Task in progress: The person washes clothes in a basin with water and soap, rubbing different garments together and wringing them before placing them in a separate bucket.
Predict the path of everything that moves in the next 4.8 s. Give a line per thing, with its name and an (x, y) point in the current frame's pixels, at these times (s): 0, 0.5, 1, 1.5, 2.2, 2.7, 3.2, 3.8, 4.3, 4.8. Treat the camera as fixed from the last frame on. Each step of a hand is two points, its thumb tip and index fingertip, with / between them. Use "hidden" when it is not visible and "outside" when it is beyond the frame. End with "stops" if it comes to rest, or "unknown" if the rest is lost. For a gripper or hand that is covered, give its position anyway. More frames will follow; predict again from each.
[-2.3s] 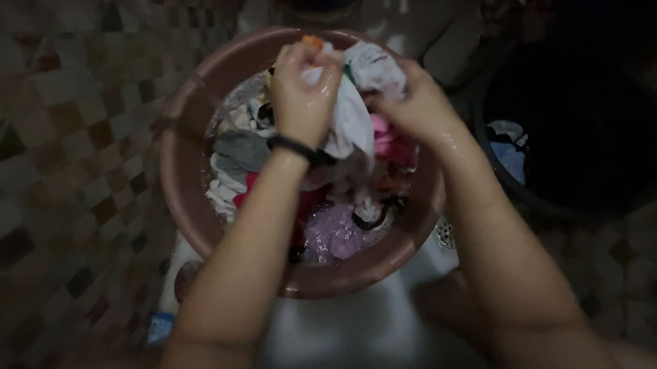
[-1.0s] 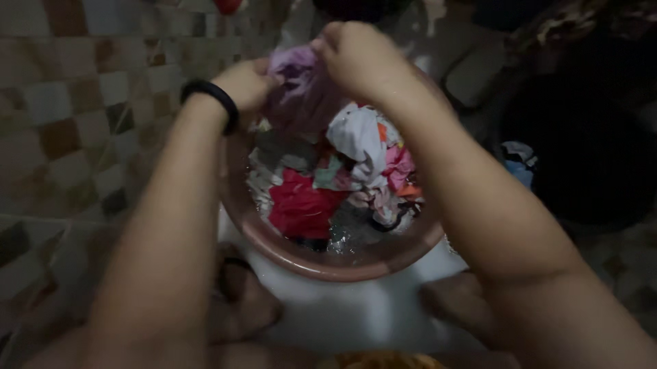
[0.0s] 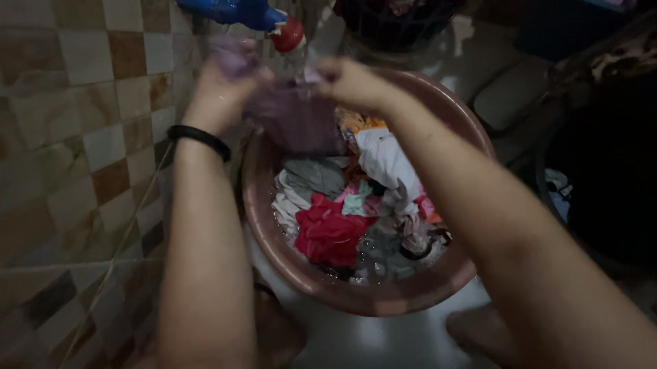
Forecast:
lilac garment: (287, 108) (304, 95) (286, 98) (320, 94) (332, 97) (375, 128) (507, 130) (612, 231) stops
patterned garment with dark trim: (416, 237) (416, 237) (416, 237) (416, 237) (416, 237) (416, 237) (416, 237) (430, 225) (421, 214) (399, 233)
left hand: (274, 81)/(254, 60) (293, 66)/(300, 58) (269, 92)/(303, 89) (286, 74)/(324, 66) (331, 61)/(321, 52) (383, 117)/(375, 112) (436, 187)/(429, 165) (423, 189)/(421, 198) (414, 147)/(414, 147) (386, 269)/(390, 246)
right hand: (310, 98)/(305, 81) (291, 151)/(293, 125) (299, 108)/(291, 88) (346, 84)/(308, 94) (344, 68)/(329, 72) (327, 84)/(312, 87) (552, 104)/(563, 109) (488, 204)/(488, 185) (468, 214)/(462, 196) (403, 280)/(393, 259)

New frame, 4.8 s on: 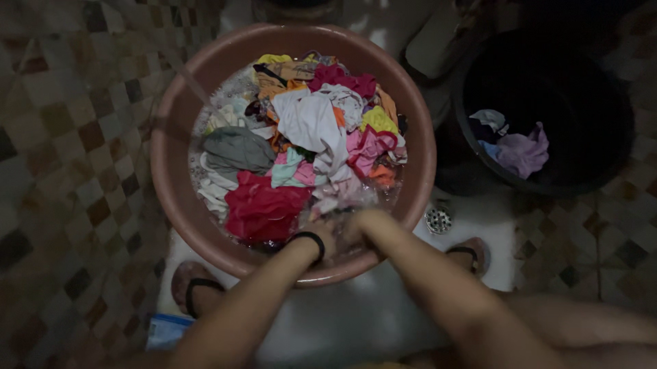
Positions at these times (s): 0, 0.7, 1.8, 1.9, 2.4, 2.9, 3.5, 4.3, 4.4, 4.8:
patterned garment with dark trim: (341, 202) (329, 194) (332, 187) (320, 194) (323, 182) (329, 162) (336, 206) (335, 154) (338, 124) (281, 145)
left hand: (334, 239)/(335, 216) (329, 166)/(326, 161) (291, 170)/(294, 163) (294, 184)/(288, 177) (320, 210)/(317, 205) (271, 114)/(284, 124) (337, 191)/(333, 185) (351, 160)/(327, 109) (350, 122)/(334, 82) (234, 113)/(249, 127)
right hand: (346, 247)/(338, 228) (353, 210)/(363, 190) (375, 163)/(377, 158) (356, 194)/(356, 178) (326, 208)/(333, 194) (371, 117)/(365, 96) (344, 204)/(339, 181) (332, 139)/(338, 127) (332, 128)/(343, 105) (310, 167)/(305, 137)

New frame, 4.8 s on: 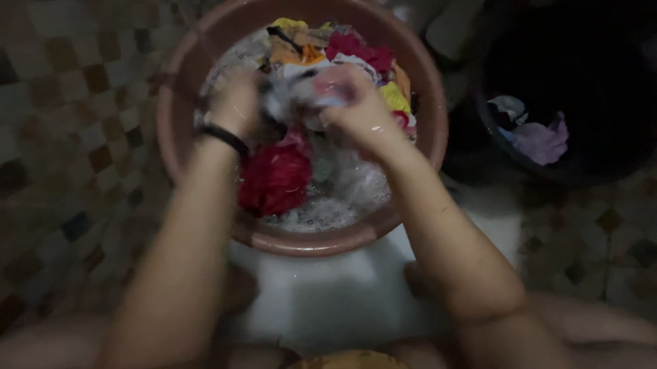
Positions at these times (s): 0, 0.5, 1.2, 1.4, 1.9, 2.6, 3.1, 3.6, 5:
patterned garment with dark trim: (298, 96) (354, 91) (410, 104) (526, 40) (521, 110) stops
plain white garment: hidden hidden hidden hidden (368, 187) (360, 130) (317, 153) (350, 176) (338, 160)
left hand: (253, 54)/(267, 74) (344, 38)/(341, 53) (439, 96)/(427, 89) (544, 65)/outside (394, 138)/(391, 122) (332, 174)/(344, 168) (313, 117)/(337, 125) (340, 185)/(328, 164) (286, 120)/(295, 122)
right hand: (326, 116)/(325, 85) (318, 141)/(368, 76) (366, 112)/(390, 78) (496, 68)/(484, 38) (384, 121)/(389, 117) (371, 126)/(363, 113) (297, 154)/(312, 150) (371, 172)/(376, 158) (417, 121)/(405, 118)

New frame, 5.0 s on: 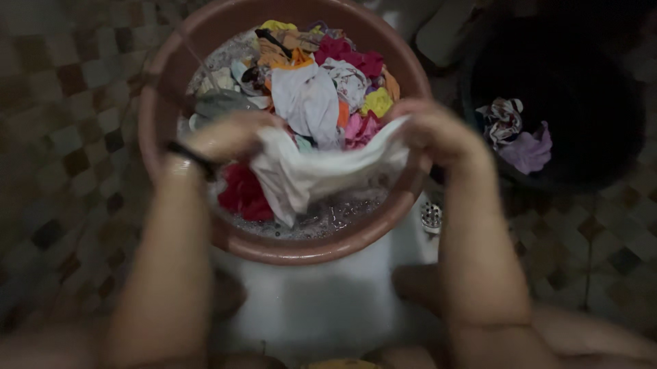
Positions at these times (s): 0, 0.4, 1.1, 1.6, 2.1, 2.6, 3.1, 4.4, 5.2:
plain white garment: (323, 169) (324, 148) (325, 106) (355, 98) (448, 82) (513, 112) stops
white garment with orange trim: (305, 101) (305, 101) (305, 101) (305, 101) (305, 101) (305, 101) (307, 137) (347, 194) (367, 122)
left hand: (271, 129)/(281, 130) (313, 223)/(318, 211) (304, 77)/(322, 80) (368, 95)/(356, 96) (442, 84)/(450, 51) (347, 161)/(343, 158) (312, 210)/(311, 207) (350, 188)/(355, 173) (339, 112)/(341, 119)
right hand: (401, 130)/(389, 127) (342, 218)/(342, 203) (331, 127)/(345, 82) (329, 123)/(339, 106) (410, 90)/(410, 76) (484, 65)/(464, 64) (317, 208)/(317, 194) (339, 183)/(337, 175) (347, 108)/(348, 114)

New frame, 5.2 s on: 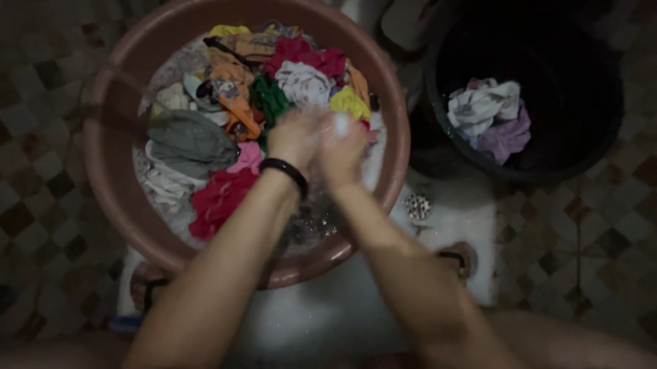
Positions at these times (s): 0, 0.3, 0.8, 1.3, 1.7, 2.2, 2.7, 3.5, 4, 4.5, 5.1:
white garment with orange trim: (337, 127) (291, 145) (307, 187) (288, 164) (299, 181) (299, 209) (239, 130) (333, 111) (539, 59) (469, 111) (469, 111)
pink underwear with red trim: (368, 133) (368, 133) (368, 133) (368, 133) (368, 133) (368, 133) (368, 133) (368, 133) (346, 142) (321, 191) (256, 132)
left hand: (309, 117)/(313, 123) (284, 107)/(293, 120) (310, 209)/(305, 180) (283, 141)/(301, 138) (307, 181)/(297, 162) (300, 181)/(306, 186) (239, 46)/(253, 51) (378, 88)/(363, 65) (362, 151)/(366, 128) (301, 229)/(303, 214) (207, 113)/(194, 8)
right hand: (311, 117)/(313, 123) (279, 140)/(288, 135) (324, 206)/(322, 186) (252, 186)/(257, 169) (323, 174)/(326, 161) (322, 186)/(316, 172) (288, 156)/(297, 64) (321, 103)/(334, 63) (535, 42)/(476, 31) (330, 213)/(322, 203) (334, 144)/(333, 143)

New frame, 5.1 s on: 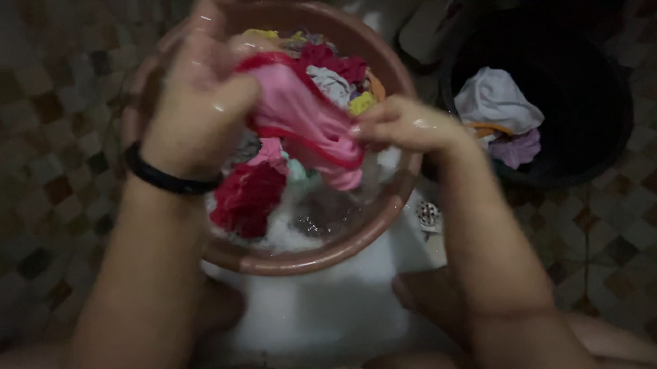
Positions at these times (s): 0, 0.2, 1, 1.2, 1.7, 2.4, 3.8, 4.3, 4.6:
pink underwear with red trim: (301, 115) (308, 117) (335, 167) (332, 125) (309, 91) hidden (460, 94) stops
coral orange garment: (361, 158) (361, 158) hidden hidden hidden hidden (338, 186) (339, 176) (320, 190)
left hand: (261, 95)/(263, 5) (221, 103)/(239, 47) (345, 186)/(330, 168) (343, 128)/(330, 106) (283, 46)/(308, 52) (389, 54)/(372, 73) (331, 175)/(330, 179) (309, 192)/(303, 189) (322, 222)/(318, 209)
right hand: (360, 139)/(357, 139) (406, 103)/(392, 105) (338, 177)/(341, 174) (336, 137)/(340, 111) (316, 117)/(324, 78) (329, 109)/(338, 88) (353, 166)/(340, 160) (370, 178)/(364, 166) (342, 220)/(333, 197)

